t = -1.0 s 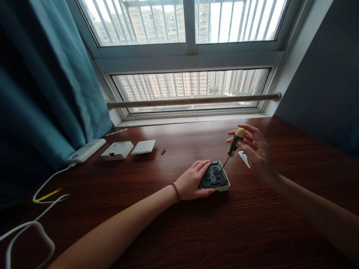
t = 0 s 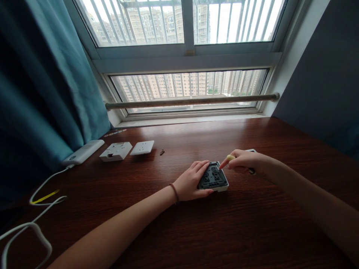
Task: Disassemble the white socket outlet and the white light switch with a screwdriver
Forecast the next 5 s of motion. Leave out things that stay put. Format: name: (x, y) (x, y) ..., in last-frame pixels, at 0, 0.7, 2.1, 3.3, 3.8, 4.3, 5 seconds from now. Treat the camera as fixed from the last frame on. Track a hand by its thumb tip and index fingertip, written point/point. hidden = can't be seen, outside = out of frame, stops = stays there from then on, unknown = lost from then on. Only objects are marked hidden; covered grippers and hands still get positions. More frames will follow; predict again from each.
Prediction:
yellow and black screwdriver: (238, 162) (229, 162) (227, 164) (230, 164) (239, 181) stops
small metal screw: hidden hidden hidden (218, 166) (214, 171) (175, 147) hidden
left hand: (213, 194)/(213, 164) (213, 194)/(213, 164) (213, 194)/(213, 165) (213, 194)/(213, 164) (214, 180)/(214, 179) (175, 149)/(173, 151) (165, 153)/(162, 154)
right hand: (229, 168)/(221, 171) (222, 173)/(221, 173) (221, 176)/(222, 173) (220, 165)/(221, 165) (214, 169)/(218, 172) (214, 166)/(214, 165) (214, 167)/(215, 167)

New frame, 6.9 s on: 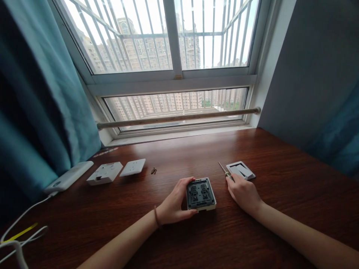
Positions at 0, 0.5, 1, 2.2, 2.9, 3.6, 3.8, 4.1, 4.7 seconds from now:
yellow and black screwdriver: (228, 175) (229, 184) stops
dark gray switch mechanism: (200, 194) (199, 194) (198, 196) (222, 178) (207, 197) stops
white square mounting box: (204, 207) (202, 207) (201, 210) hidden (178, 170) (176, 177) (180, 187) (191, 201) (203, 200)
right hand: (231, 182)/(228, 181) (221, 194)/(215, 188) (219, 202)/(210, 192) (224, 190)/(231, 165) (215, 209)/(213, 181) (214, 212)/(212, 181) (215, 211)/(213, 178) (211, 227)/(208, 220) (216, 216)/(209, 215)

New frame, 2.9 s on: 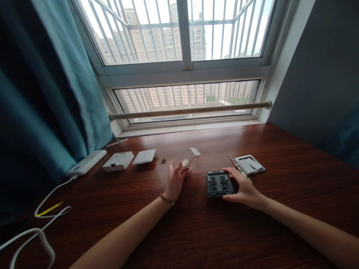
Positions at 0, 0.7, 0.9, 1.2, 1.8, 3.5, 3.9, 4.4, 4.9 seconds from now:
white square mounting box: (190, 158) (190, 164) (196, 171) (206, 183) (217, 182) (105, 185) stops
white switch rocker: (246, 164) (246, 164) (246, 164) (246, 164) (246, 164) (246, 164) (246, 164) (246, 165) (228, 175)
left hand: (180, 162)/(179, 159) (187, 168)/(178, 158) (200, 182)/(181, 161) (207, 204)/(220, 202) (222, 207)/(202, 173) (128, 187)/(99, 174) (199, 193)/(194, 165) (210, 200)/(203, 168) (210, 198)/(203, 168)
right hand: (225, 196)/(223, 171) (223, 200)/(221, 171) (225, 198)/(223, 168) (224, 211)/(220, 204) (229, 201)/(221, 200) (237, 177)/(232, 174) (251, 169)/(245, 157) (250, 175)/(242, 156) (229, 185)/(228, 164)

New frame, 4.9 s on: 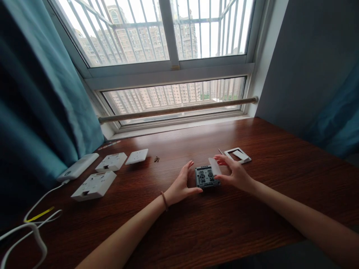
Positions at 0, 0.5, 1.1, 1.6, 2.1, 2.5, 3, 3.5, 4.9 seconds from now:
white switch rocker: (215, 167) (203, 174) (203, 175) (204, 176) (200, 178) (201, 180) (201, 174) stops
left hand: (200, 189)/(193, 162) (201, 168)/(198, 172) (203, 173)/(198, 171) (204, 175)/(199, 169) (203, 174)/(202, 169) (204, 175)/(204, 172) (202, 173)/(200, 166) (200, 174)/(196, 165) (200, 172)/(195, 168)
right hand: (216, 175)/(215, 156) (204, 184)/(204, 164) (208, 176)/(211, 163) (208, 180)/(212, 160) (206, 183)/(207, 172) (206, 184)/(208, 174) (209, 175)/(209, 168) (210, 174)/(207, 167) (235, 153)/(236, 146)

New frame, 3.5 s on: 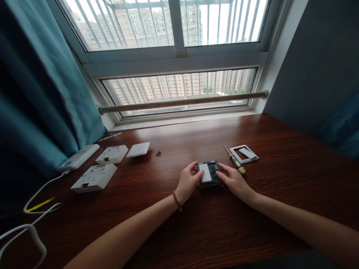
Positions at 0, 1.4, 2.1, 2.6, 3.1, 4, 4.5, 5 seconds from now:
white switch rocker: (205, 173) (204, 173) (208, 174) (208, 174) (204, 177) (204, 181) (205, 173) (203, 174)
white switch rocker: (247, 153) (243, 149) (220, 168) (216, 171) (215, 176) (214, 180) (214, 172) (212, 173)
left hand: (204, 171)/(200, 162) (204, 169)/(198, 164) (209, 172)/(202, 167) (210, 174)/(202, 167) (210, 174)/(206, 167) (211, 174)/(209, 173) (203, 166)/(202, 163) (201, 167)/(199, 162)
right hand: (216, 172)/(211, 164) (241, 150)/(243, 143) (218, 172)/(217, 159) (220, 168)/(218, 159) (215, 175)/(216, 173) (213, 177)/(217, 178) (218, 168)/(216, 166) (216, 172)/(214, 168)

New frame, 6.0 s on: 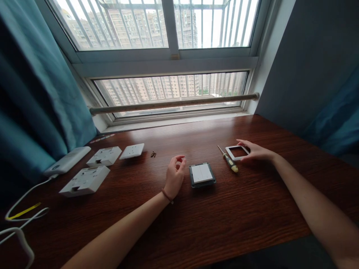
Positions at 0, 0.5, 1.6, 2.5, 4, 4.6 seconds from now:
white switch rocker: (197, 173) (199, 173) (197, 174) (199, 180) (197, 172) (200, 162)
white switch rocker: (206, 172) (206, 171) (206, 172) (209, 180) (206, 170) (209, 163)
white square switch frame: (238, 152) (204, 171) (201, 175) (203, 181) (201, 172) (205, 165)
left hand: (186, 160)/(185, 158) (191, 161)/(192, 162) (194, 168)/(191, 171) (198, 167)/(192, 174) (193, 163)/(192, 167) (200, 168)/(196, 169)
right hand: (242, 158)/(237, 140) (206, 185)/(208, 155) (211, 170)/(208, 167) (209, 171)/(214, 175) (211, 170)/(211, 173) (213, 166)/(212, 166)

